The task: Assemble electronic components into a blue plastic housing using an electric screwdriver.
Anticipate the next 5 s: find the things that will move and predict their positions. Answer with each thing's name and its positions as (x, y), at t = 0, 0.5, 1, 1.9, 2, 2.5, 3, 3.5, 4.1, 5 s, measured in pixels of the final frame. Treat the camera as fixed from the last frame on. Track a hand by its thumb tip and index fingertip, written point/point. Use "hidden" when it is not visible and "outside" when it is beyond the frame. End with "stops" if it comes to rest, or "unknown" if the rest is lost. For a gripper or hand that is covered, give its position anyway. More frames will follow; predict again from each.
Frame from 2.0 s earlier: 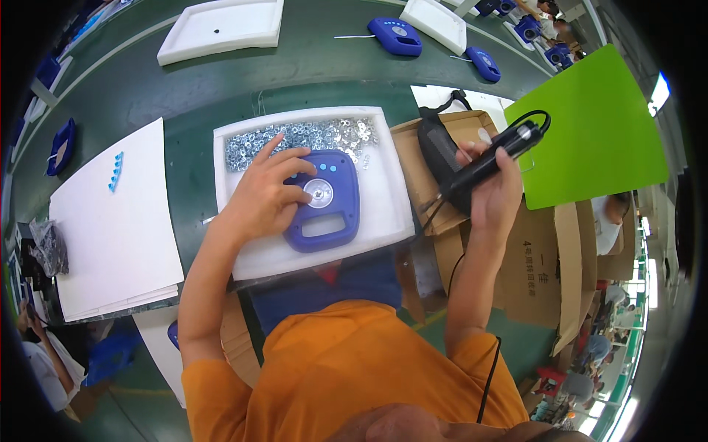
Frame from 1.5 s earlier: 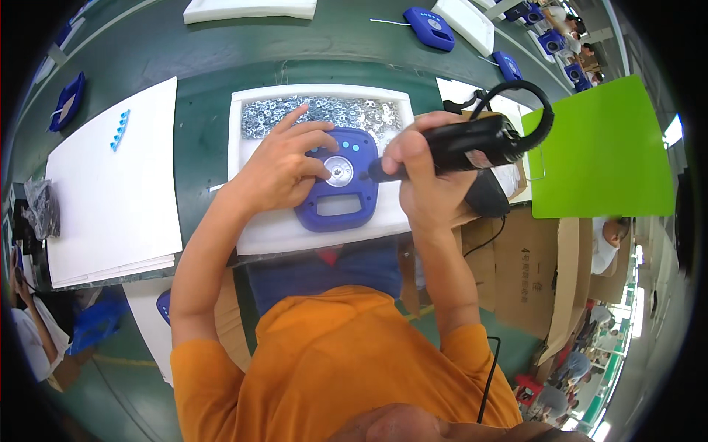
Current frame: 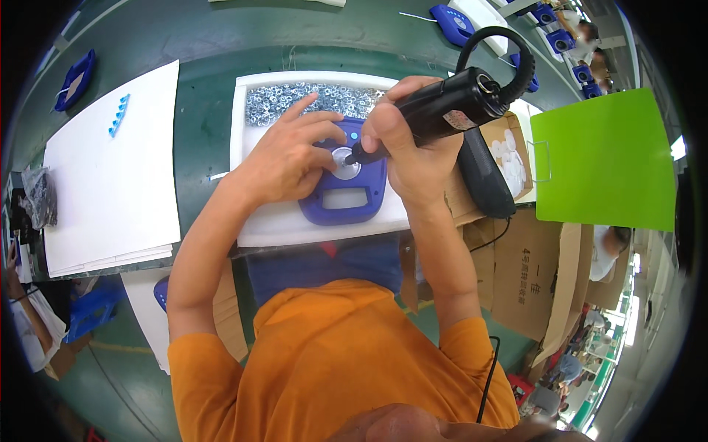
black electric screwdriver: (434, 113) (414, 114) (443, 115) (418, 112) (416, 112) (503, 119) (482, 128) (421, 123) (411, 113) (462, 112)
right hand: (367, 113)/(387, 93) (347, 117)/(363, 121) (372, 114)/(397, 98) (338, 125)/(362, 108) (337, 125)/(361, 107) (510, 103)/(501, 84) (518, 130)/(457, 92) (363, 124)/(381, 100) (350, 111)/(367, 102) (521, 118)/(432, 79)

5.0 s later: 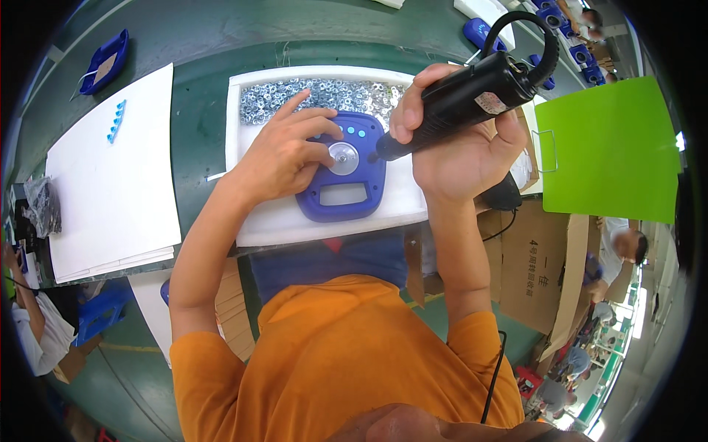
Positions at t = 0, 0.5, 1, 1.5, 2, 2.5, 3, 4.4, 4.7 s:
black electric screwdriver: (460, 102) (435, 112) (471, 89) (439, 117) (444, 114) stops
right hand: (525, 106)/(428, 67) (377, 111)/(399, 87) (479, 71)/(462, 57) (429, 105)/(449, 104) (345, 162)/(346, 151) (345, 162)/(346, 153) (342, 94)/(339, 86) (350, 166)/(355, 164) (387, 143)/(389, 136)

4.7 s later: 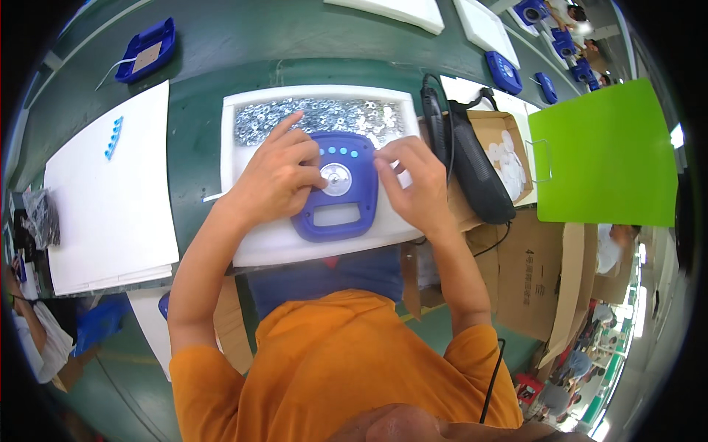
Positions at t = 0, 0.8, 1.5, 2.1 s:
black electric screwdriver: (435, 131) (479, 133) (468, 140) (437, 149)
right hand: (379, 163)/(380, 155) (470, 122)/(480, 122) (528, 124)/(444, 109) (385, 141)/(416, 115)

